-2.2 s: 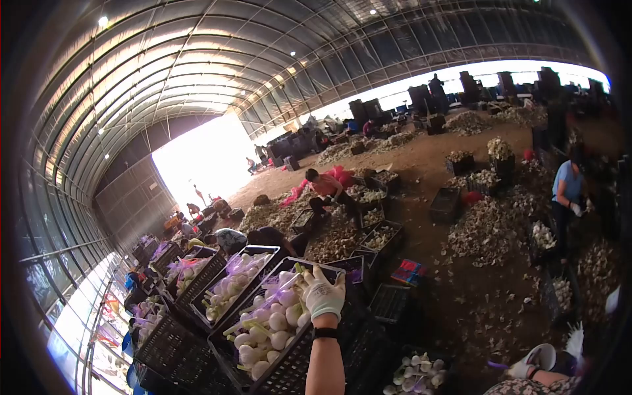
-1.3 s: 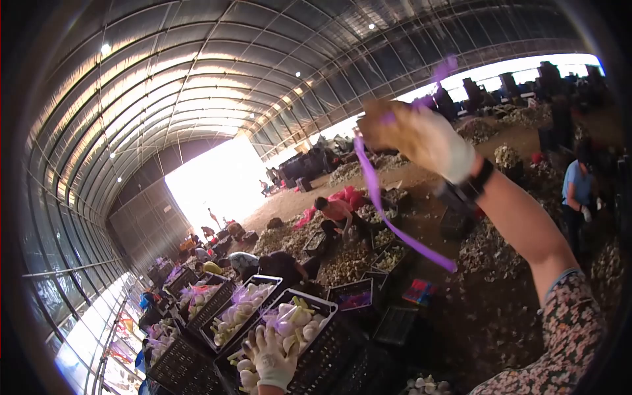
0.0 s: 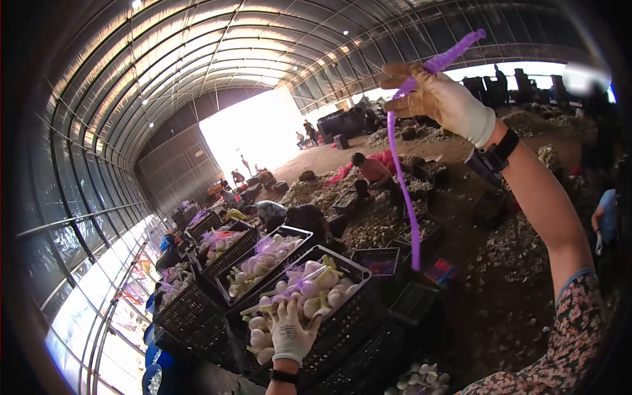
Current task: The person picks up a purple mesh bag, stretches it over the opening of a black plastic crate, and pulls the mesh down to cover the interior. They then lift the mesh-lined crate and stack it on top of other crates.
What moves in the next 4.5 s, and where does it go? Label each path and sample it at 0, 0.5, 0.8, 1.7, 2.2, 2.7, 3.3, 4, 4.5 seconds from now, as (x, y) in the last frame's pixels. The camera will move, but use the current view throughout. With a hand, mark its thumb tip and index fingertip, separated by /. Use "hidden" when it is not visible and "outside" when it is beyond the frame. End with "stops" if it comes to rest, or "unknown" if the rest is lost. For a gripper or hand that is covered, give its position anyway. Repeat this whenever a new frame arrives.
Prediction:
purple mesh bag: (393, 138) (446, 131) (437, 140) hidden hidden outside outside hidden hidden
right hand: (416, 67)/(389, 75) (456, 63)/(434, 69) (443, 84)/(427, 90) unknown

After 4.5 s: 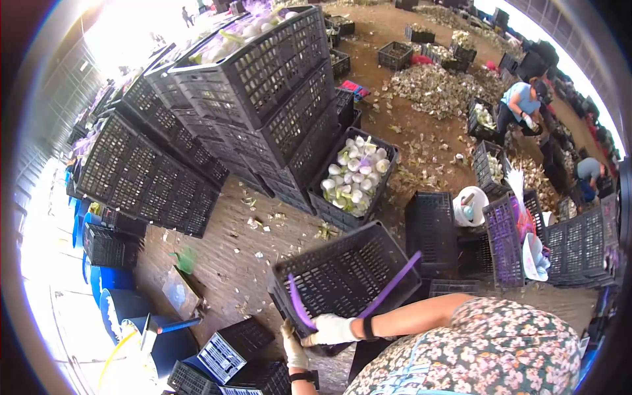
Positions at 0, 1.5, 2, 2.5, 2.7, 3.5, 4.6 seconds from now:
purple mesh bag: (365, 311) (300, 319) (298, 337) (235, 381) (251, 358) (305, 361) (325, 321)
black plastic crate: (346, 279) (337, 312) stops
left hand: (282, 326)/(288, 317) (239, 326)/(244, 317) (308, 340)/(285, 327) outside/(194, 394) outside/(171, 387) (281, 374)/(252, 321) (235, 341)/(235, 342)
right hand: (304, 342)/(312, 332) (375, 286)/(374, 295) (283, 349)/(270, 332) (272, 331)/(256, 321) (353, 244)/(342, 241) (291, 338)/(280, 331) (388, 279)/(377, 284)

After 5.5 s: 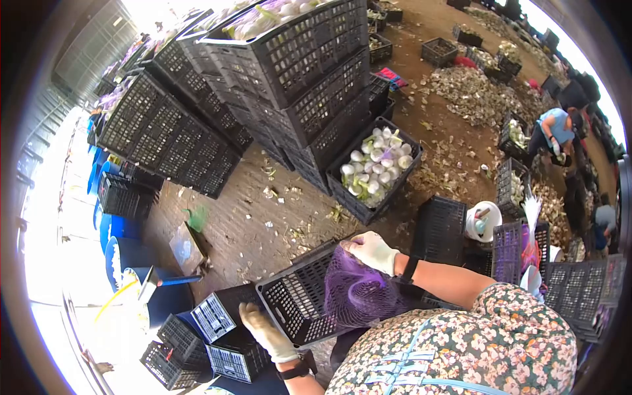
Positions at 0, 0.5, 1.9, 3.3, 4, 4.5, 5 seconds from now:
purple mesh bag: (355, 288) (342, 282) (337, 285) (341, 310) (331, 303) (335, 308) (329, 303)
left hand: (253, 313)/(244, 305) (273, 317)/(278, 315) (259, 325)/(265, 322) (279, 338)/(289, 330) (244, 282)/(256, 286) (258, 286)/(258, 288) (260, 303)/(261, 302)
right hand: (344, 245)/(351, 256) (352, 249)/(354, 255) (385, 292)/(385, 295) (391, 280)/(385, 280) (349, 227)/(349, 226) (358, 231)/(357, 235) (356, 228)/(353, 225)

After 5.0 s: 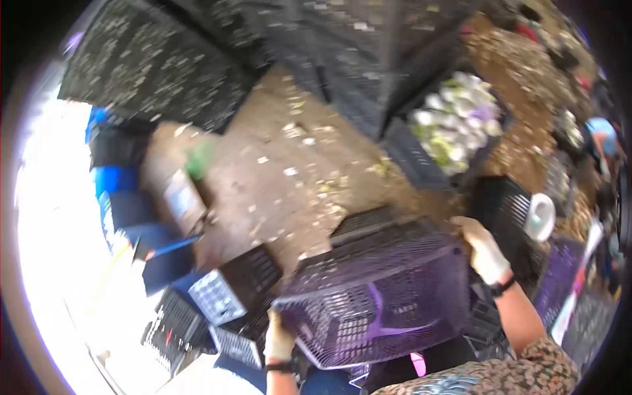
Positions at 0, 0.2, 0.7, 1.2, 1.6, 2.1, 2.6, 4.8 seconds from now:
purple mesh bag: (377, 306) (372, 308) (379, 315) (279, 213) (274, 184) (289, 185) stops
black plastic crate: (373, 296) (373, 300) (376, 301) (268, 199) (271, 176) (286, 180) stops
left hand: (288, 318)/(287, 311) (298, 330)/(294, 317) (325, 366)/(315, 354) (247, 303)/(241, 289) (251, 237)/(248, 232) (260, 241)/(259, 231) (314, 288)/(313, 271) unknown
right hand: (466, 235)/(456, 224) (447, 310)/(454, 268) (474, 300)/(469, 274) (510, 248)/(512, 217) (420, 369)/(421, 364) (398, 372)/(397, 367) (449, 355)/(447, 354) unknown

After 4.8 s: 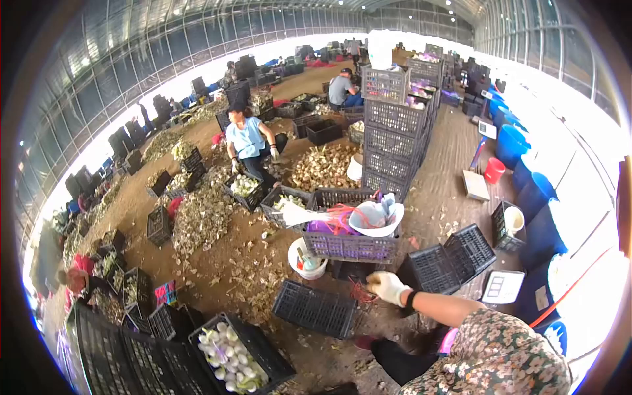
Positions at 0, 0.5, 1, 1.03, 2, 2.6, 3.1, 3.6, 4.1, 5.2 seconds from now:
purple mesh bag: hidden hidden hidden hidden (309, 206) (192, 267) hidden hidden hidden hidden

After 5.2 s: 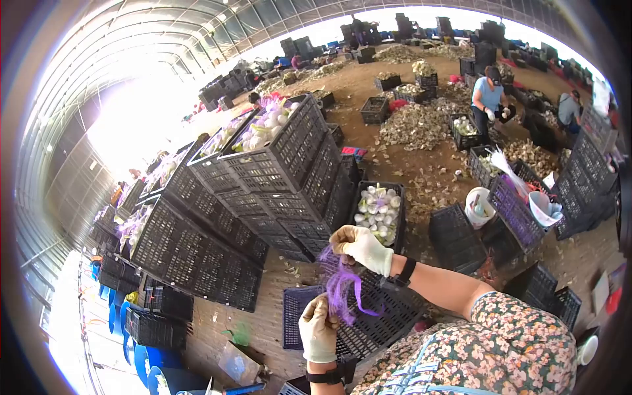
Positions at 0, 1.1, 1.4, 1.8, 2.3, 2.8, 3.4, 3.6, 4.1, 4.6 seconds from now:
purple mesh bag: (342, 288) (356, 300) (372, 314) (362, 300) (354, 302) (358, 294) (358, 317) (360, 320) (378, 326) (381, 327)
left hand: (323, 299)/(328, 295) (268, 337)/(269, 336) (290, 347)/(293, 345) (296, 336)/(295, 335) (309, 333)/(309, 332) (324, 319)/(336, 319) (308, 364)/(317, 363) (320, 366)/(328, 365) (327, 368)/(334, 366) (321, 353)/(323, 351)
right hand: (335, 243)/(334, 243) (400, 248)/(399, 250) (401, 264)/(400, 264) (391, 243)/(390, 243) (389, 253)/(393, 259) (408, 273)/(415, 272) (418, 277)/(415, 279) (401, 285)/(392, 294) (446, 292)/(439, 302) (428, 282)/(431, 284)

